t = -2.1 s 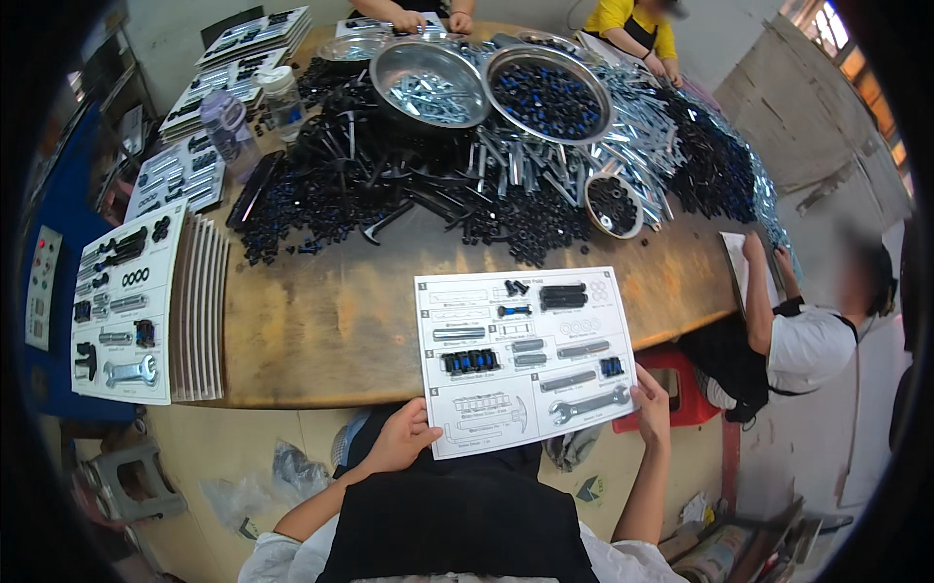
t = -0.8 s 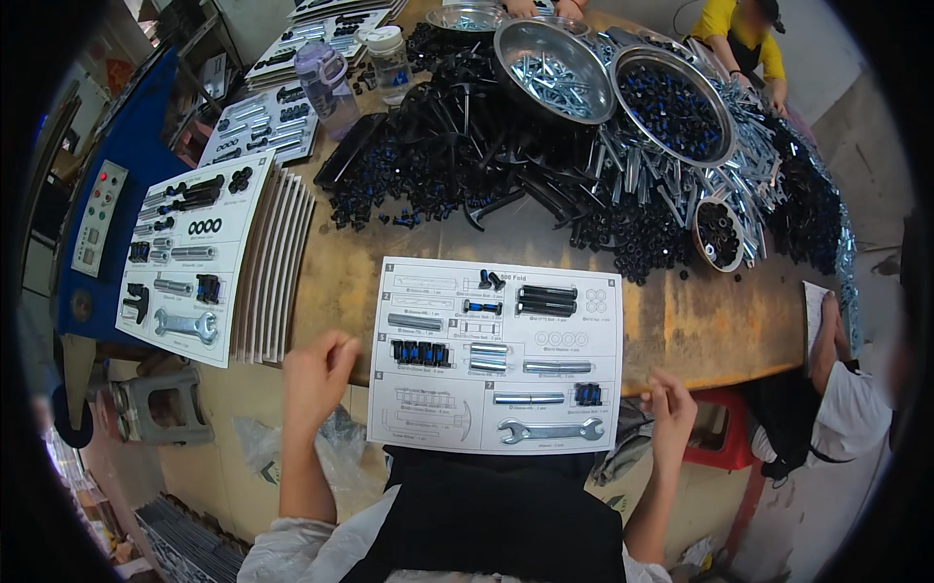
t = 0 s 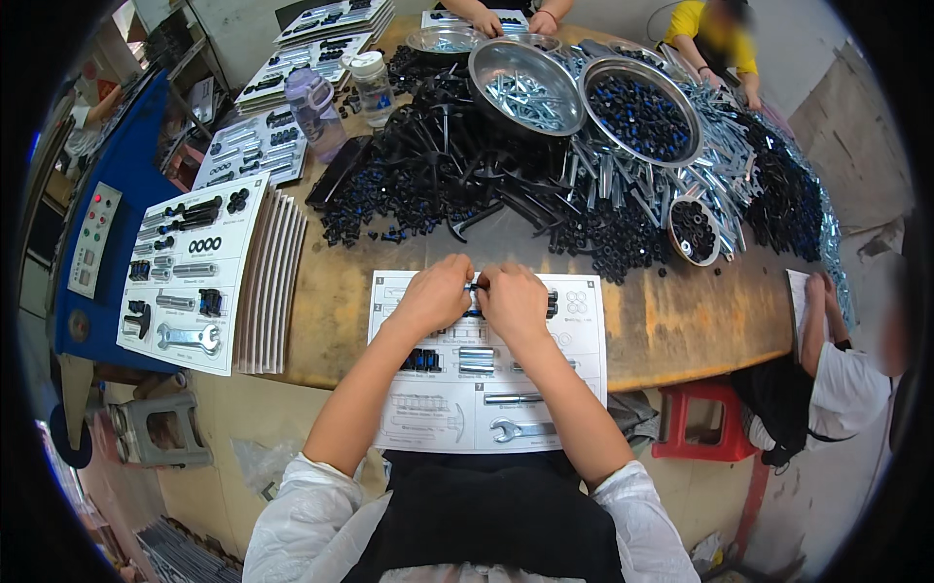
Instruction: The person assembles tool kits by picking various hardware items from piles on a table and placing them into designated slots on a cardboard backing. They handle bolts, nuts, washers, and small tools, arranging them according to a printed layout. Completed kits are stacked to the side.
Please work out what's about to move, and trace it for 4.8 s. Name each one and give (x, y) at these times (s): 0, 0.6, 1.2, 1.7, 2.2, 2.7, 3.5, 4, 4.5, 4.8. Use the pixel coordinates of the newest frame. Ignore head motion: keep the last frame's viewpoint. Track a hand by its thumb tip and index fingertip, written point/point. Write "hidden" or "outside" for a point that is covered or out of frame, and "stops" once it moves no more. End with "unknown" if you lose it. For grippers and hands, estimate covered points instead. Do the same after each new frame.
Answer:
steel bowl of black and blue bolts: (639, 112) (639, 112) (639, 112) (639, 112) (639, 112) (639, 112) (601, 201) (616, 209) stops
pair of silver metal pins: hidden hidden hidden hidden hidden (655, 216) (665, 255) (684, 291) (505, 337) (408, 299)
left hand: (462, 291)/(462, 282) (457, 294)/(458, 284) (343, 311)/(347, 310) (339, 329)/(342, 327) (334, 326)/(337, 323) (334, 327)/(336, 324) (540, 233)/(536, 240) (529, 237)/(534, 231) (475, 365)/(475, 350) (389, 314)/(388, 300)
right hand: (482, 292)/(488, 284) (479, 292)/(483, 287) (617, 198)/(624, 194) (650, 211)/(647, 214) (640, 209)/(641, 210) (639, 224)/(649, 228) (644, 249)/(650, 259) (672, 282)/(670, 281) (501, 346)/(500, 320) (491, 340)/(487, 316)

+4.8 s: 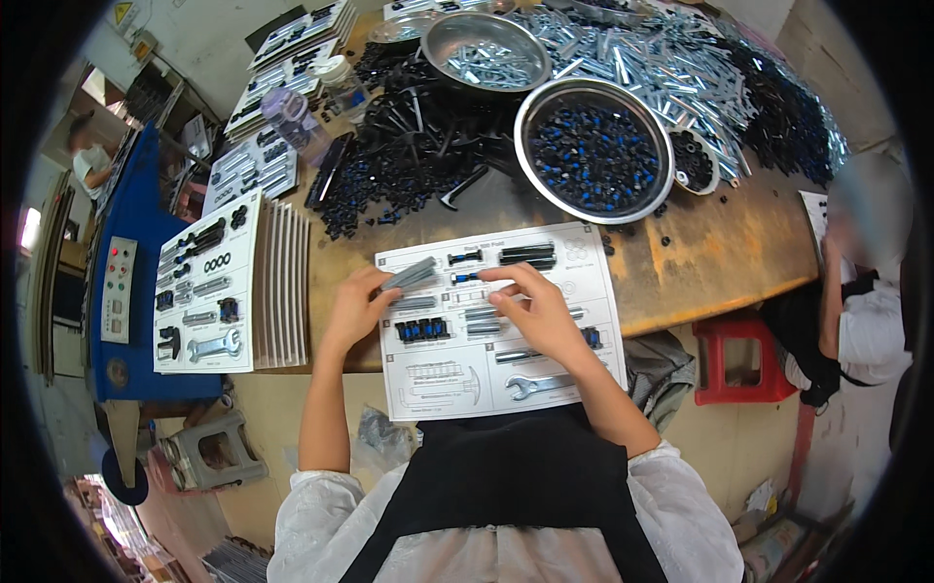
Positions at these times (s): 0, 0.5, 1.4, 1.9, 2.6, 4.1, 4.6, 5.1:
steel bowl of black and blue bolts: (594, 152) (594, 152) (594, 152) (586, 154) (557, 208) (705, 302) (706, 283) (712, 280)
left hand: (396, 293)/(394, 280) (397, 276)/(403, 260) (471, 233)/(474, 221) (541, 191)/(540, 175) (494, 263)/(485, 226) (606, 71)/(591, 59) (609, 109)/(606, 88) (665, 257)/(662, 238)
right hand: (490, 300)/(483, 277) (512, 307)/(500, 296) (644, 206)/(645, 200) (623, 204)/(631, 182) (605, 282)/(616, 250) (722, 368)/(723, 368) (725, 348)/(734, 332) (731, 341)/(741, 316)

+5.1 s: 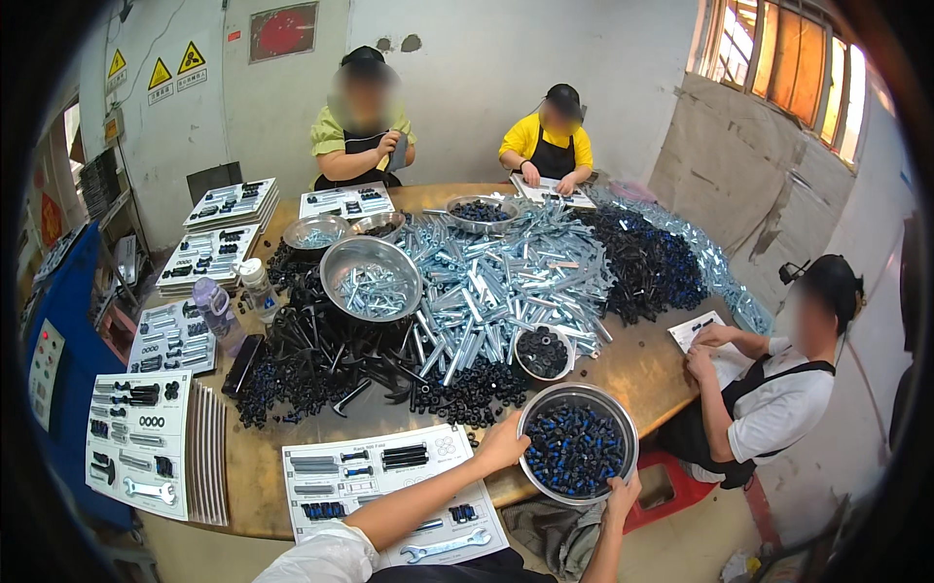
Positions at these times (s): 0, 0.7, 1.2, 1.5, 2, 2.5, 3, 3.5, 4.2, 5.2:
steel bowl of black and blue bolts: (576, 445) (492, 272) (469, 267) stops
black bolt with blue thread: hidden hidden hidden hidden hidden hidden hidden hidden (364, 410) (352, 485)
black bolt with blue thread: hidden hidden hidden hidden hidden hidden hidden hidden (370, 417) (367, 483)
left hand: (527, 438)/(525, 422) (432, 269)/(431, 262) (422, 269)/(413, 259) (376, 370)/(373, 344) (281, 507)/(288, 511) (271, 480)/(279, 484) (273, 482)/(284, 489) (274, 481)/(286, 488) (298, 453)/(312, 448) (357, 490)/(353, 483)
right hand: (613, 482)/(619, 460) (531, 294)/(531, 283) (520, 277)/(523, 274) (513, 376)/(508, 362) (487, 469)/(481, 448) (434, 291)/(427, 277) (446, 284)/(458, 265) (448, 281)/(448, 272) (368, 405)/(372, 397) (375, 486)/(376, 480)

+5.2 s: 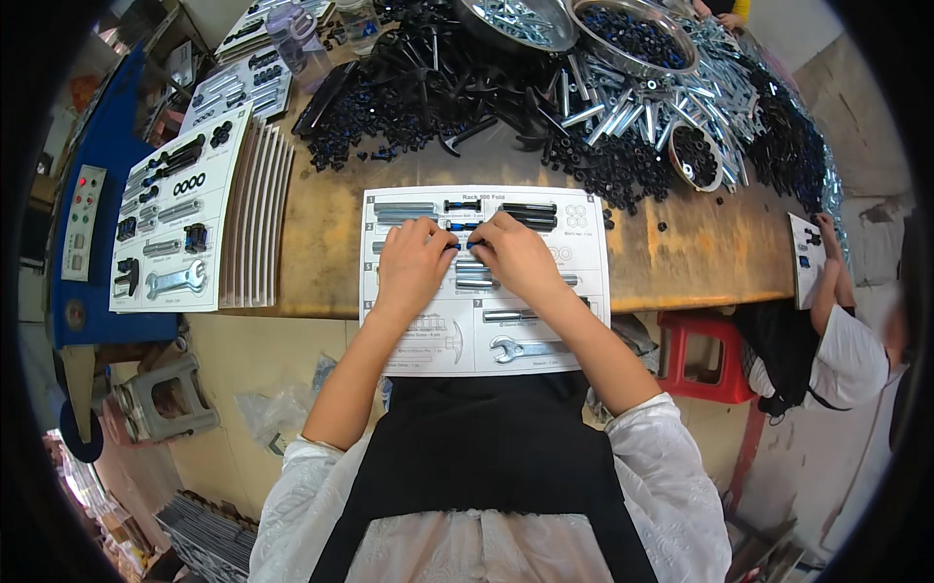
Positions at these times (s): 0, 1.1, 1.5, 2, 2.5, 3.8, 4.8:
short black and blue screw: hidden hidden (351, 197) (394, 318) stops
short black and blue screw: hidden hidden (402, 151) (408, 320) stops
short black and blue screw: hidden hidden hidden hidden hidden (322, 168) (411, 323)
short black and blue screw: hidden hidden hidden hidden hidden (370, 150) (420, 325)
left hand: (454, 253)/(451, 243) (358, 171)/(355, 169) (348, 199)/(348, 197) (393, 318)/(395, 298) (389, 314)/(390, 291) (327, 173)/(324, 183) (404, 298)/(400, 290)
right hand: (478, 250)/(480, 242) (376, 164)/(386, 151) (404, 158)/(404, 151) (413, 326)/(423, 318) (412, 268)/(411, 264) (368, 163)/(375, 155) (422, 307)/(429, 302)

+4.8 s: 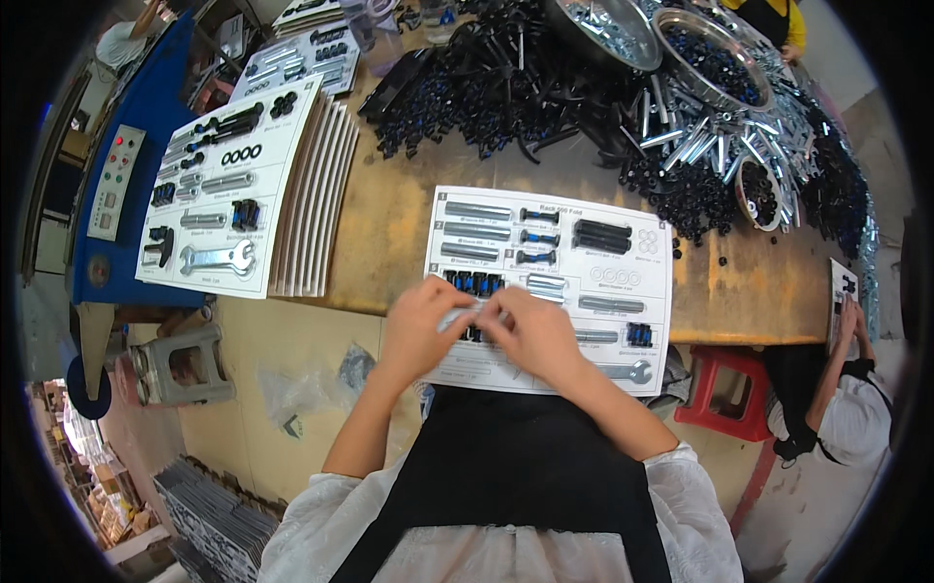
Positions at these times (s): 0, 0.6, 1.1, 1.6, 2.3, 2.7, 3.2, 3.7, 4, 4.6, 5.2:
short black and blue screw: hidden (432, 151) (481, 329) (488, 331) stops
short black and blue screw: hidden hidden hidden hidden hidden (544, 250) (501, 333) stops
left hand: (466, 302)/(464, 293) (441, 159)/(435, 153) (481, 326)/(493, 309) (440, 254)/(441, 235) (378, 150)/(372, 158) (443, 245)/(443, 243) (490, 328)/(490, 323) (470, 315)/(479, 304) (452, 314)/(464, 302) (451, 293)/(460, 287) (456, 389)/(467, 376)
right hand: (486, 315)/(493, 310) (479, 194)/(480, 189) (496, 338)/(501, 336) (497, 275)/(495, 269) (458, 151)/(462, 142) (544, 253)/(544, 247) (512, 339)/(514, 334) (527, 210)/(531, 203) (516, 157)/(529, 136) (548, 179)/(552, 163) (519, 410)/(516, 392)

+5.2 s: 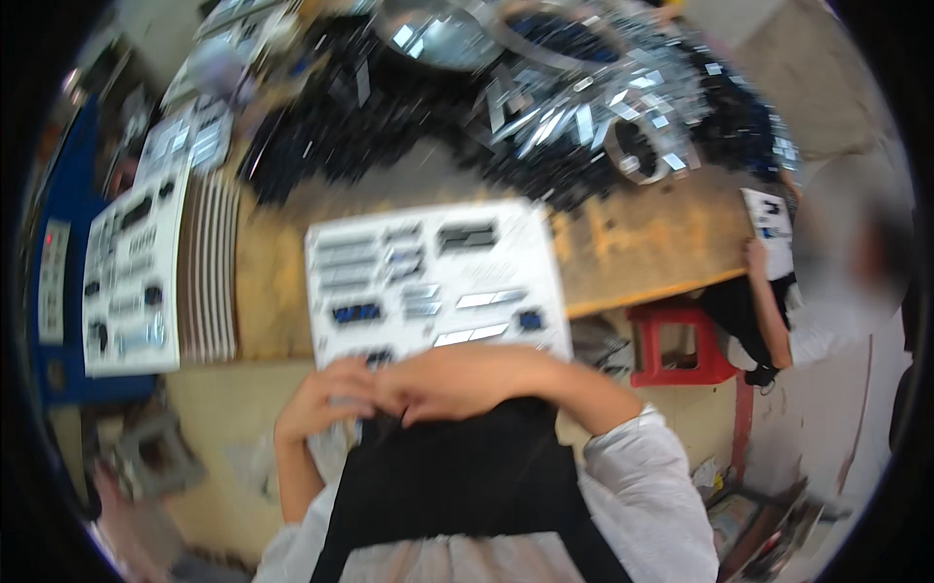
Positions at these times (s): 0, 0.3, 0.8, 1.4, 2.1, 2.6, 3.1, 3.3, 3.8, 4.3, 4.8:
black T-handle tool: (384, 424) (373, 382) (393, 375) stops
silver hex key: hidden hidden hidden hidden hidden hidden (440, 41) (453, 38) (384, 156) (316, 338) (374, 395)
left hand: (367, 418)/(373, 404) (361, 395)/(360, 380) (373, 386)/(370, 373) (349, 390)/(340, 380) (294, 316)/(300, 316) (297, 320)/(302, 323) (293, 322)/(300, 323) (292, 321)/(300, 322) (303, 324)/(308, 315) (330, 357)/(325, 354) (363, 406)/(356, 388)
right hand: (414, 424)/(405, 407) (435, 341)/(430, 326) (412, 376)/(413, 364) (414, 378)/(415, 367) (464, 42)/(458, 38) (458, 33)/(461, 29) (429, 42)/(440, 36) (441, 33)/(445, 32) (388, 298)/(380, 287) (398, 331)/(392, 315) (401, 396)/(405, 391)

